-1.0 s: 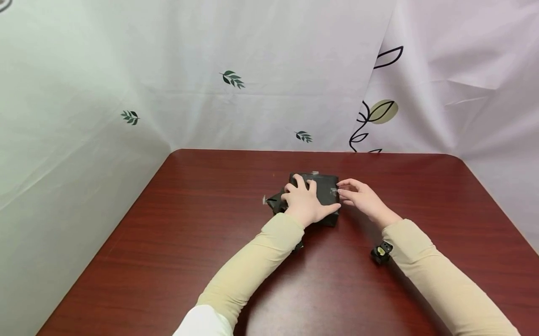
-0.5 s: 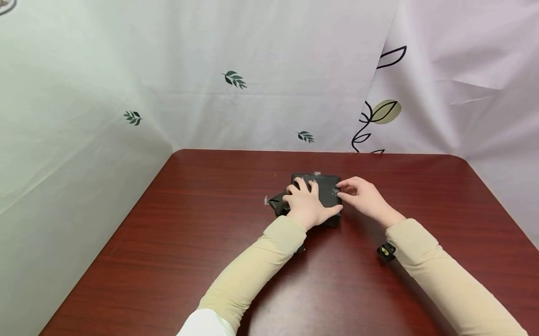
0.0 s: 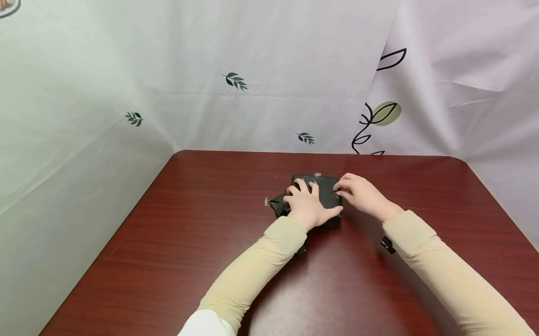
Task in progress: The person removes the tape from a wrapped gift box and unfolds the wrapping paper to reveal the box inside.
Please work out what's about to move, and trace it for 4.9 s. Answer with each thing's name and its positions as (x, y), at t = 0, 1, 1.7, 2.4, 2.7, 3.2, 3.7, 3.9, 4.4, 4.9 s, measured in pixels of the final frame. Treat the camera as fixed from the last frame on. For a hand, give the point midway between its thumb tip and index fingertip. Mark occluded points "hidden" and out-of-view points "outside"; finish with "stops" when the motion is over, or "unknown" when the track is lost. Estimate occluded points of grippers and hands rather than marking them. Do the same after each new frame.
right hand: (335, 193) (334, 194) (337, 193) (337, 192) (337, 192) (339, 190) (339, 194) (341, 194) (348, 194) (357, 199)

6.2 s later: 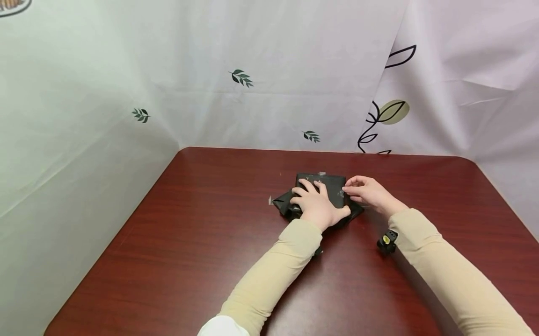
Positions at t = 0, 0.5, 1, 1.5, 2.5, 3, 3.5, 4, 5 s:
black wrapping paper: (320, 201) (321, 200) (321, 199) (321, 199) (320, 199) (320, 200) (320, 203) (321, 206) (319, 216)
left hand: (330, 194) (317, 189) (303, 189) (303, 190) (302, 188) (301, 192) (302, 193) (305, 191) (306, 190)
right hand: (342, 189) (340, 187) (340, 186) (339, 181) (337, 184) (336, 191) (336, 198) (337, 207) (336, 228)

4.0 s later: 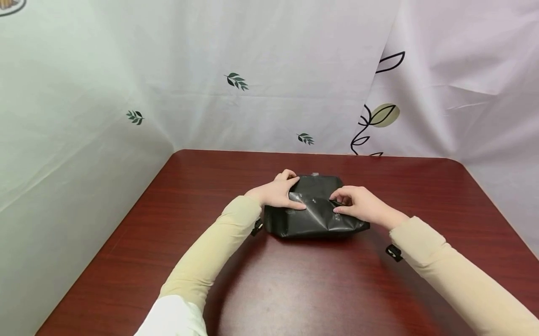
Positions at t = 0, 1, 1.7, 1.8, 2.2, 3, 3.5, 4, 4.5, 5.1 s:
black wrapping paper: (316, 207) (313, 217) (314, 226) (314, 228) (312, 237) stops
left hand: (300, 192) (301, 191) (301, 191) (301, 191) (301, 192) (300, 191) (301, 194) (293, 199) (283, 194) (277, 173)
right hand: (331, 208) (331, 228) (333, 280) (336, 288) (347, 306) (324, 226) (332, 197) (331, 199) (334, 195) (347, 173)

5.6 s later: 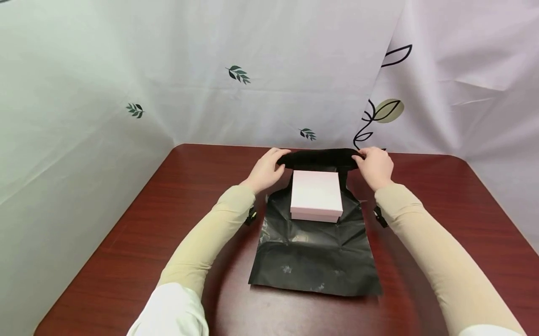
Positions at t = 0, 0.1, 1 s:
left hand: (284, 157) (285, 157) (283, 181)
right hand: (355, 154) (356, 153) (346, 176)

